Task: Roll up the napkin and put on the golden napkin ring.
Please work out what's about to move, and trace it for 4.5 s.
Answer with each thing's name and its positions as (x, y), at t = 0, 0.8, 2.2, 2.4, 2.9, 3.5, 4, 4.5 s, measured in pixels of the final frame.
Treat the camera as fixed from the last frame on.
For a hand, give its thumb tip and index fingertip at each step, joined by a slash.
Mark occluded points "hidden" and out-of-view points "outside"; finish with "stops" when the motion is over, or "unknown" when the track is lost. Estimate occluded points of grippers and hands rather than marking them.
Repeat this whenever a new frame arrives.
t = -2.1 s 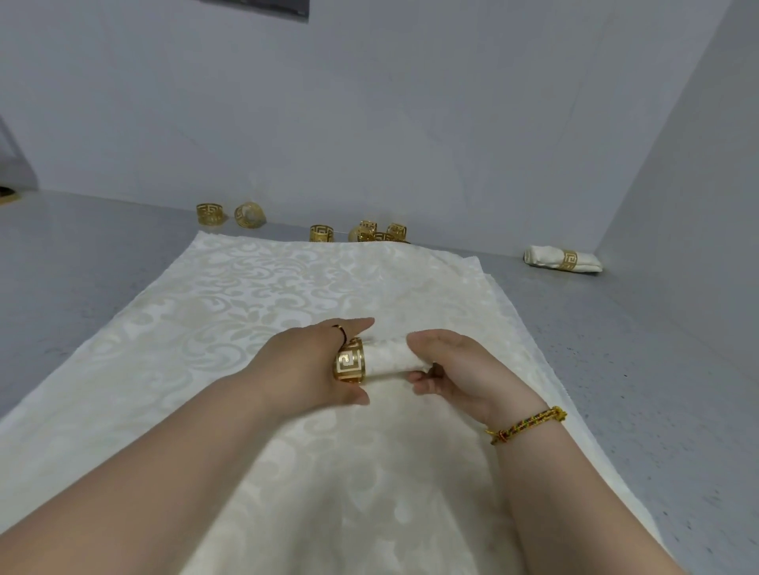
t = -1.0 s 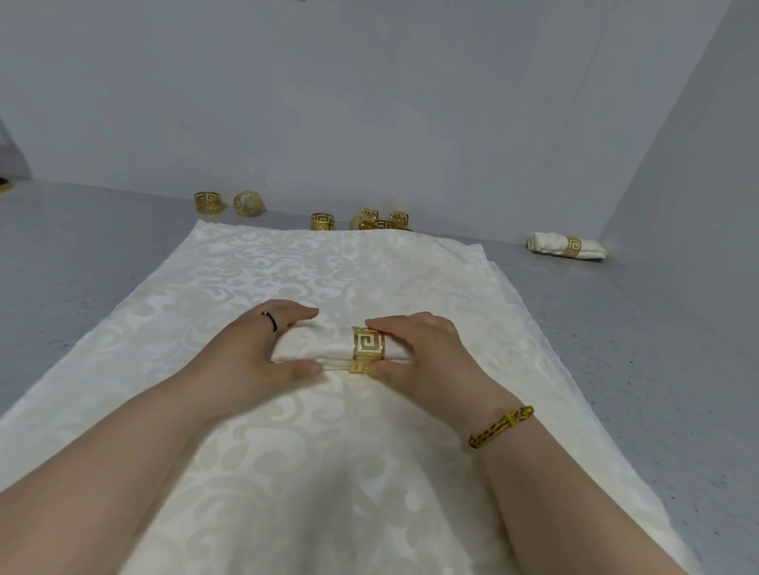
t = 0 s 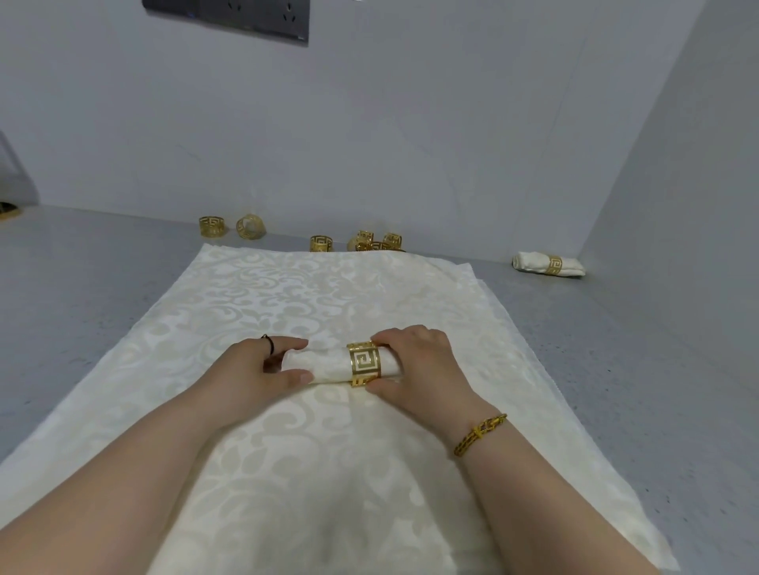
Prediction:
rolled cream napkin: (351, 364) (358, 362) (561, 268) (560, 274) (562, 273) (568, 281) stops
golden napkin ring: (364, 363) (362, 363) (563, 268) (562, 274) (565, 273) (572, 281) stops
left hand: (311, 363)/(311, 333) (316, 373)/(313, 334) (537, 267)/(532, 257) (536, 274)/(532, 264) (539, 271)/(530, 259) (530, 264)/(522, 255) (449, 321)/(458, 308) (372, 472)/(395, 391)
right hand: (364, 371)/(365, 328) (418, 373)/(418, 354) (592, 270)/(584, 266) (583, 276)/(580, 270) (581, 287)/(586, 276) (585, 283)/(580, 273) (494, 314)/(481, 307) (439, 433)/(431, 393)

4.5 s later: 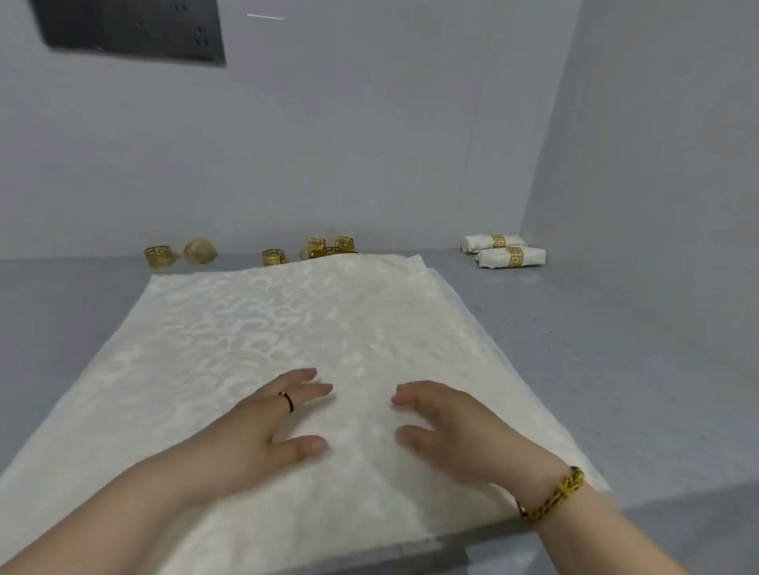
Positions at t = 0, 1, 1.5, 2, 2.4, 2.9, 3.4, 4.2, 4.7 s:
cream damask napkin: (296, 356) (296, 356) (303, 350) (303, 349) (303, 346) (300, 344) (317, 345) stops
left hand: (315, 460)/(344, 386) outside/(309, 537) (287, 484)/(286, 514) (352, 497)/(352, 460) (299, 445)/(294, 480) (296, 476)/(309, 453) (58, 544)/(32, 547) outside/(114, 552) (137, 500)/(96, 568)
right hand: (391, 416)/(382, 382) (363, 483)/(358, 490) (371, 504)/(357, 476) (368, 455)/(404, 485) (391, 452)/(393, 483) (484, 438)/(475, 454) (519, 428)/(522, 450) (510, 446)/(488, 454) (481, 486)/(457, 440)

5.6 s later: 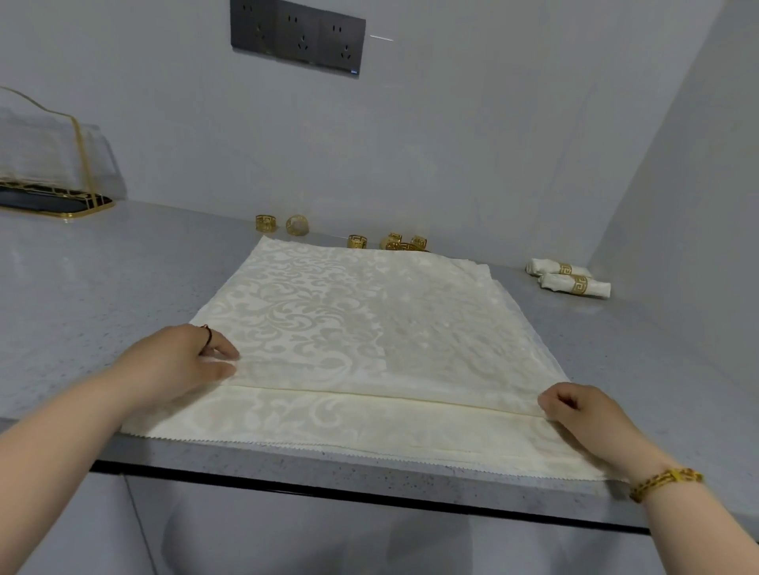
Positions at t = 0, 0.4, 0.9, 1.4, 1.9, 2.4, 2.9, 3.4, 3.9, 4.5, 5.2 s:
cream damask napkin: (374, 331) (372, 332) (374, 329) (373, 329) (375, 326) (376, 350) (375, 353) (374, 344) (373, 344) (371, 336) (373, 328)
left hand: (239, 362)/(243, 356) (255, 359)/(282, 349) (250, 340)/(262, 339) (253, 348)/(264, 350) (252, 347)/(243, 368) (248, 377)/(249, 373) (228, 401)/(273, 387) (261, 357)/(268, 348) (255, 388)/(269, 373) (263, 349)/(275, 347) (260, 338)/(265, 329)
right hand: (535, 395)/(544, 417) (540, 399)/(519, 400) (537, 388)/(524, 386) (535, 404)/(524, 403) (537, 389)/(530, 393) (541, 418)/(544, 426) (546, 431)/(539, 429) (537, 393)/(532, 400) (537, 417)/(528, 400) (531, 390)/(520, 394) (516, 367)/(520, 368)

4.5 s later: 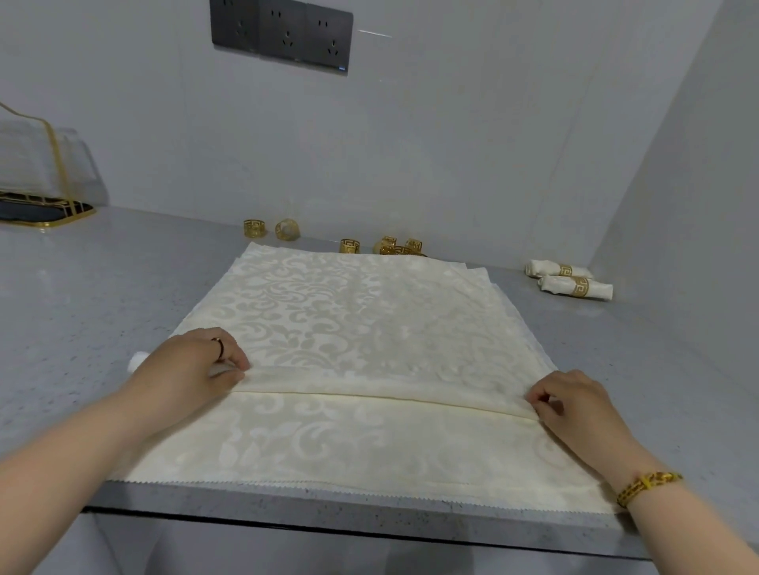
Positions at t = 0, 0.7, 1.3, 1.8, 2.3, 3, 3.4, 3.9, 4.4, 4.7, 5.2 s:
cream damask napkin: (361, 353) (363, 344) (364, 348) (366, 353) (366, 355) (364, 370) (364, 362) (362, 361) (361, 355) (361, 351) (360, 358)
left hand: (244, 370)/(256, 369) (241, 358)/(245, 348) (218, 353)/(233, 350) (222, 359)/(218, 344) (202, 355)/(214, 347) (274, 384)/(303, 358) (290, 344)/(275, 372) (277, 366)/(309, 359) (279, 341)/(289, 343) (287, 336)/(298, 331) (278, 357)/(277, 380)
right hand: (533, 407)/(522, 411) (517, 381)/(522, 383) (551, 392)/(535, 397) (550, 394)/(558, 392) (547, 401)/(540, 395) (530, 440)/(520, 431) (510, 376)/(497, 379) (506, 390)/(495, 398) (499, 363)/(482, 362) (487, 361)/(474, 361) (489, 366)/(473, 358)

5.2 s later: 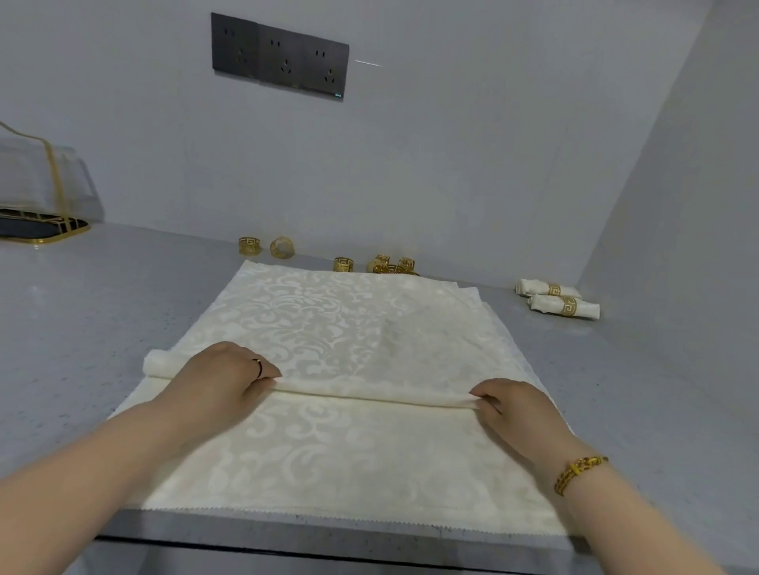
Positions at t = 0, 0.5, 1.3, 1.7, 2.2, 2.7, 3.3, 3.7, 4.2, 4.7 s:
cream damask napkin: (352, 379) (350, 384) (345, 401) (345, 392) (347, 369) (349, 366) (343, 388) (342, 381) (342, 365) (341, 382)
left hand: (271, 379)/(269, 402) (271, 361)/(279, 357) (277, 377)/(286, 377) (279, 400)/(278, 397) (282, 341)/(288, 334) (287, 349)/(300, 337) (275, 364)/(290, 327) (297, 382)/(299, 368) (297, 338)/(304, 334) (281, 365)/(296, 342)
right hand: (478, 387)/(463, 379) (475, 388)/(462, 383) (466, 404)/(461, 413) (462, 431)/(451, 422) (448, 372)/(445, 361) (447, 375)/(437, 373) (452, 384)/(449, 382) (433, 391)/(433, 383) (415, 360)/(403, 355) (418, 420)/(394, 401)

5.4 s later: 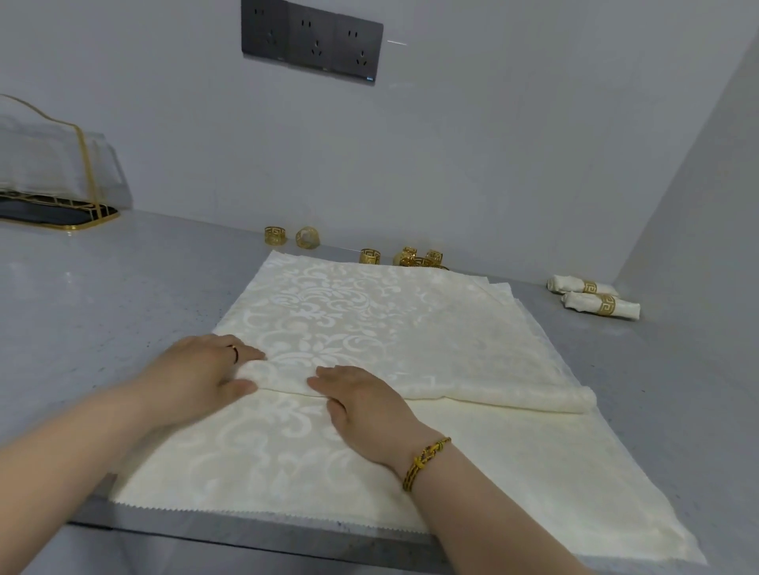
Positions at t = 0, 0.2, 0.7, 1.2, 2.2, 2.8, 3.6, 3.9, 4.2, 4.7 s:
cream damask napkin: (385, 387) (385, 389) (403, 388) (426, 384) (469, 393) (465, 391) (402, 372) (392, 376) (405, 383) (411, 389)
left hand: (274, 371)/(280, 337) (224, 360)/(232, 354) (322, 352)/(315, 363) (357, 331)/(357, 325) (451, 385)/(444, 366) (437, 372)/(449, 363) (397, 373)/(390, 335) (374, 370)/(394, 309) (408, 402)/(399, 405) (411, 403)/(399, 395)
right hand: (329, 390)/(305, 364) (326, 390)/(300, 367) (330, 396)/(306, 368) (397, 396)/(393, 364) (518, 380)/(512, 363) (580, 352)/(585, 356) (450, 376)/(424, 340) (444, 385)/(408, 348) (444, 382)/(418, 354) (447, 440)/(434, 402)

